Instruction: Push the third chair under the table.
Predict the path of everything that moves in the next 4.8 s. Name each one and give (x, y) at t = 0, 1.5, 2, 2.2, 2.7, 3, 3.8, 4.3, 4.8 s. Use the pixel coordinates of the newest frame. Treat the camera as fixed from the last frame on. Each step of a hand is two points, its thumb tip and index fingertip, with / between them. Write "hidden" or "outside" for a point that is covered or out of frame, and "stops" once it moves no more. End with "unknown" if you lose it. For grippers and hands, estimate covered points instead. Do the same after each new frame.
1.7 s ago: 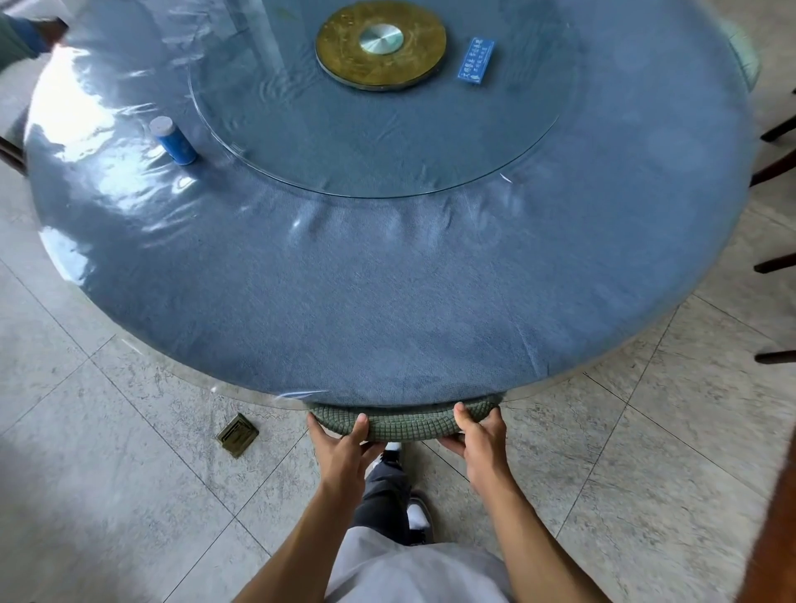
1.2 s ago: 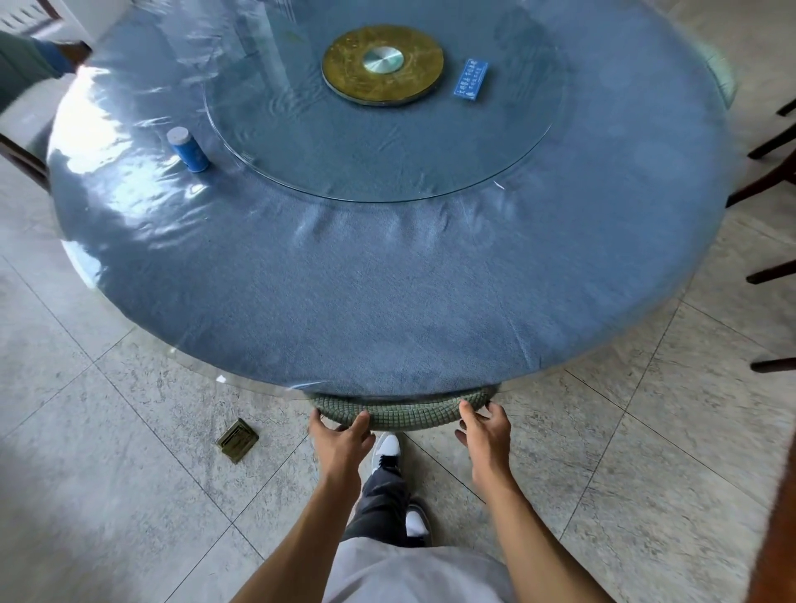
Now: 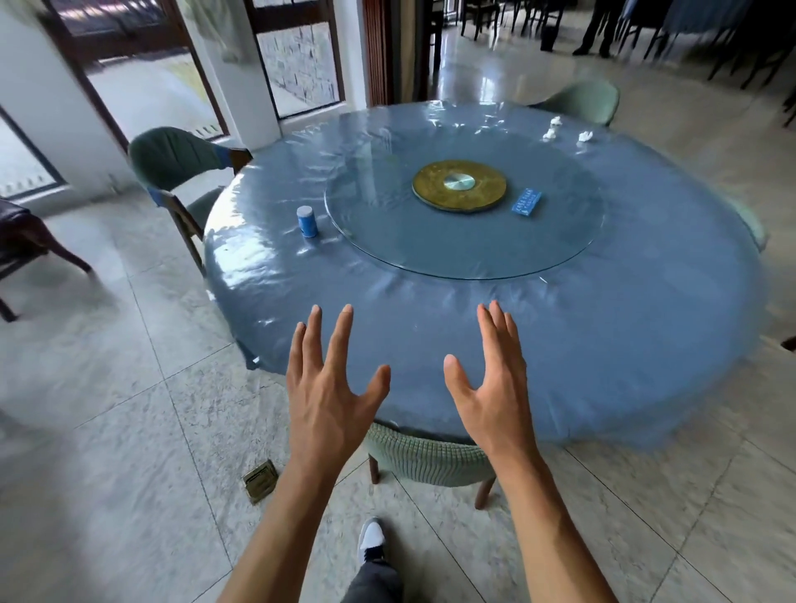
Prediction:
left hand: (385, 366)/(344, 307) (39, 299)/outside (52, 220)/(11, 201) (53, 206)/(16, 189) (38, 181)/(8, 168) (12, 162)/outside (19, 126)/outside (19, 104)/outside (3, 93)/outside
right hand: (451, 354)/(482, 304) (69, 272)/(87, 240) (89, 205)/(101, 185) (89, 193)/(100, 175) (67, 170)/(78, 154) (40, 151)/(55, 137) (45, 119)/(55, 109) (44, 104)/(50, 93) (24, 90)/(32, 79)

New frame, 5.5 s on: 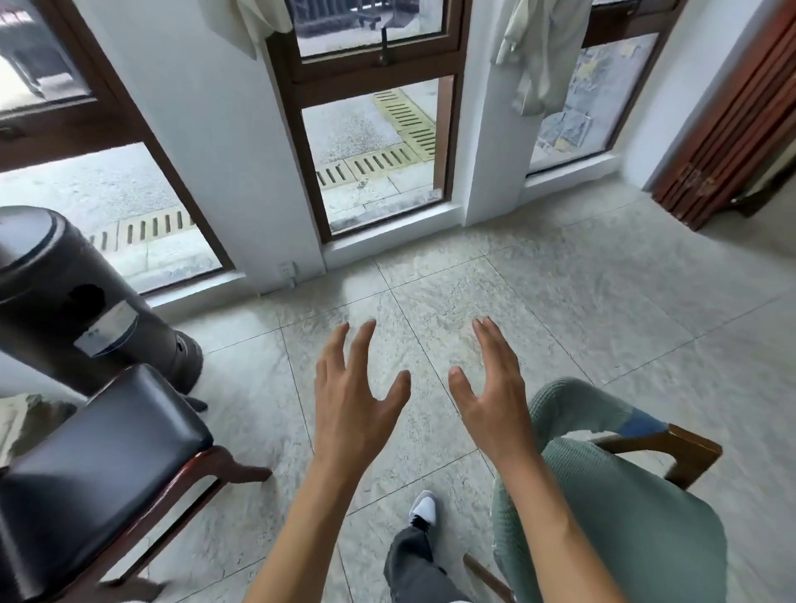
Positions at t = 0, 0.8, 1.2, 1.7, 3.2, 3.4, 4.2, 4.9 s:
green cushioned wooden armchair: (609, 504) (609, 504) (609, 504) (609, 504) (575, 512) (575, 510) (565, 532) outside
left hand: (406, 371)/(371, 318) (633, 286)/(641, 238) (710, 330)/(750, 295) (675, 395)/(735, 380) (549, 408)/(567, 389) (549, 408)/(569, 390) (529, 433)/(556, 413) (506, 502)/(536, 465)
right hand: (453, 365)/(473, 317) (681, 314)/(737, 299) (757, 395)/outside (675, 476)/(743, 536) (518, 468)/(510, 490) (514, 469)/(512, 489) (496, 505)/(498, 528) (461, 589)/outside

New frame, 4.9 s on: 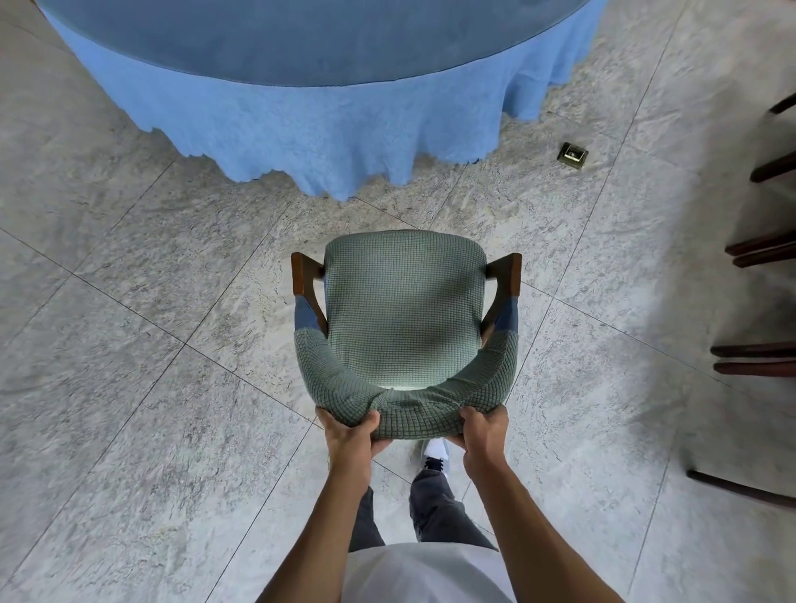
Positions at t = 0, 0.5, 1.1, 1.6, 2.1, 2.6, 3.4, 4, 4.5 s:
green cushioned wooden armchair: (405, 336) (441, 329) (446, 332) (445, 321) (432, 268) (413, 212) (404, 158) (404, 127) (402, 116)
left hand: (377, 414)/(324, 399) (417, 409)/(367, 389) (420, 422)/(366, 400) (416, 408)/(361, 387) (411, 348)/(357, 334) (396, 283)/(345, 272) (388, 204)/(340, 202) (388, 157)/(342, 159) (384, 134)/(339, 140)
right hand: (463, 415)/(475, 404) (500, 406)/(511, 394) (503, 413)/(512, 397) (499, 395)/(503, 383) (491, 334)/(493, 325) (473, 274)/(475, 268) (459, 204)/(462, 199) (456, 154)/(457, 146) (452, 127)/(452, 122)

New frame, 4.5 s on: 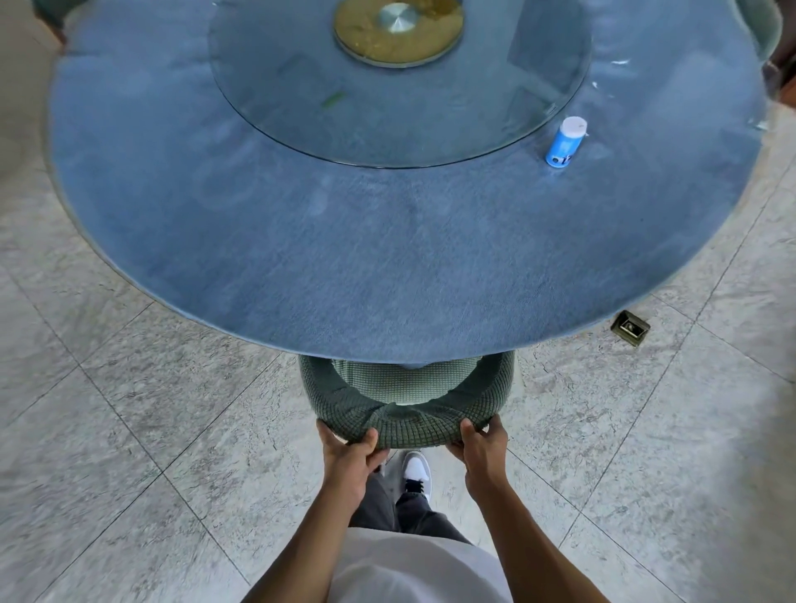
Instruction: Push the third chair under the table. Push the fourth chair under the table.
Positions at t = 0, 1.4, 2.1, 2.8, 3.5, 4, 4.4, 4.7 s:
green cushioned wooden armchair: (405, 408) (399, 376) (408, 367) stops
left hand: (376, 437)/(325, 417) (371, 379)/(326, 358) (359, 370)/(335, 361) (376, 282)/(330, 219) (360, 281)/(303, 205) (244, 285)/(170, 220) (42, 282)/outside outside
right hand: (466, 426)/(469, 414) (455, 369)/(460, 359) (457, 366)/(472, 356) (458, 280)/(487, 236) (427, 265)/(458, 205) (285, 251)/(308, 192) (61, 247)/(82, 189) outside

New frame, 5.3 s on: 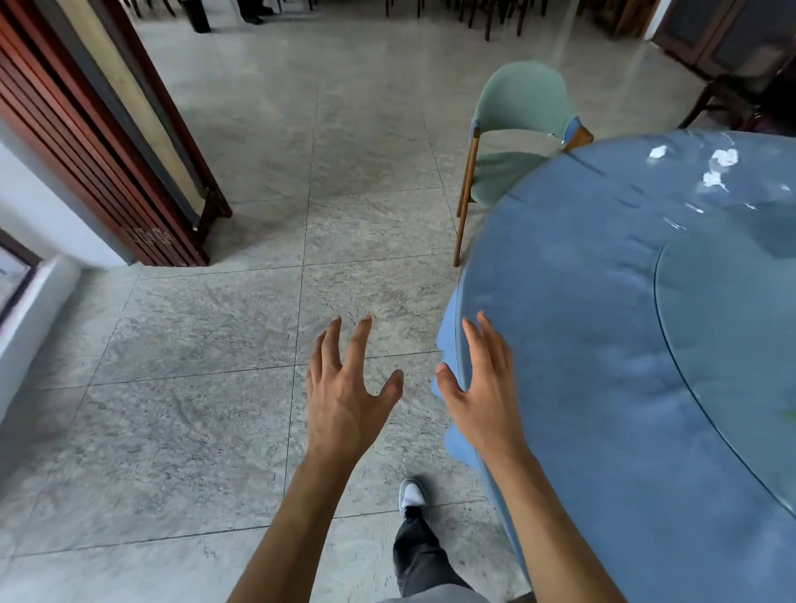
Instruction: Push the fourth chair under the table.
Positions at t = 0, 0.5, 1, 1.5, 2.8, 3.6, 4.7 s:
left hand: (401, 372)/(365, 317) (403, 262)/(373, 223) (377, 199)/(354, 163) (350, 137)/(331, 107) (368, 52)/(357, 34) (383, 11)/outside outside
right hand: (443, 362)/(466, 320) (442, 257)/(459, 229) (410, 197)/(426, 173) (377, 138)/(393, 116) (389, 56)/(401, 41) (397, 18)/(410, 8) outside

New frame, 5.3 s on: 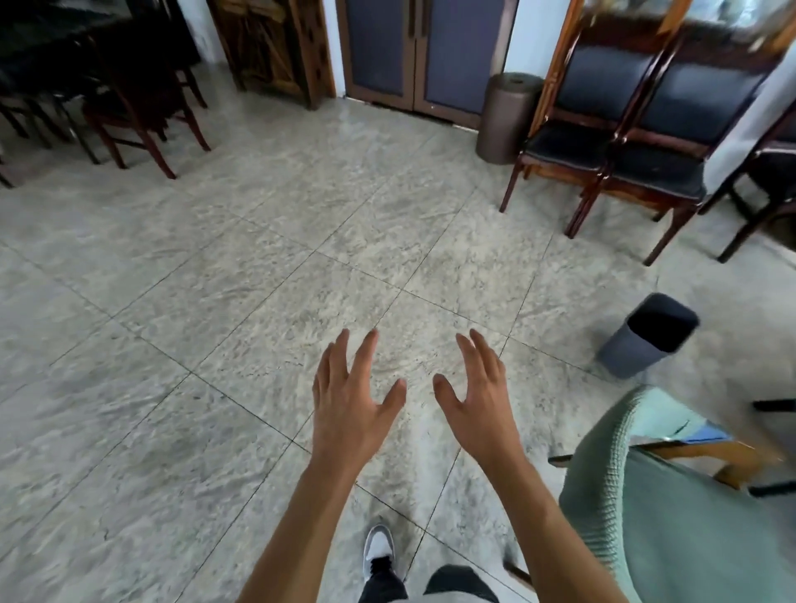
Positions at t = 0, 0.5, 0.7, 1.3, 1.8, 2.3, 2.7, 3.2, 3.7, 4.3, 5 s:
green cushioned wooden armchair: (672, 504) (672, 504) (672, 504) (672, 504) (672, 504) (672, 504) (672, 504) (649, 516) (644, 516) (639, 521) (637, 571)
left hand: (403, 375)/(370, 325) (480, 313)/(463, 267) (530, 296)/(520, 250) (730, 333)/(740, 291) outside outside (701, 423)/(734, 409) (658, 419)/(665, 375) (632, 413)/(654, 382) (626, 416)/(653, 385) (608, 486)/(623, 438)
right hand: (437, 374)/(459, 333) (503, 327)/(534, 300) (558, 306)/(586, 291) (777, 373)/outside outside outside (686, 512)/(703, 579) (627, 492)/(606, 532) (611, 489)/(608, 522) (599, 494)/(599, 521) outside

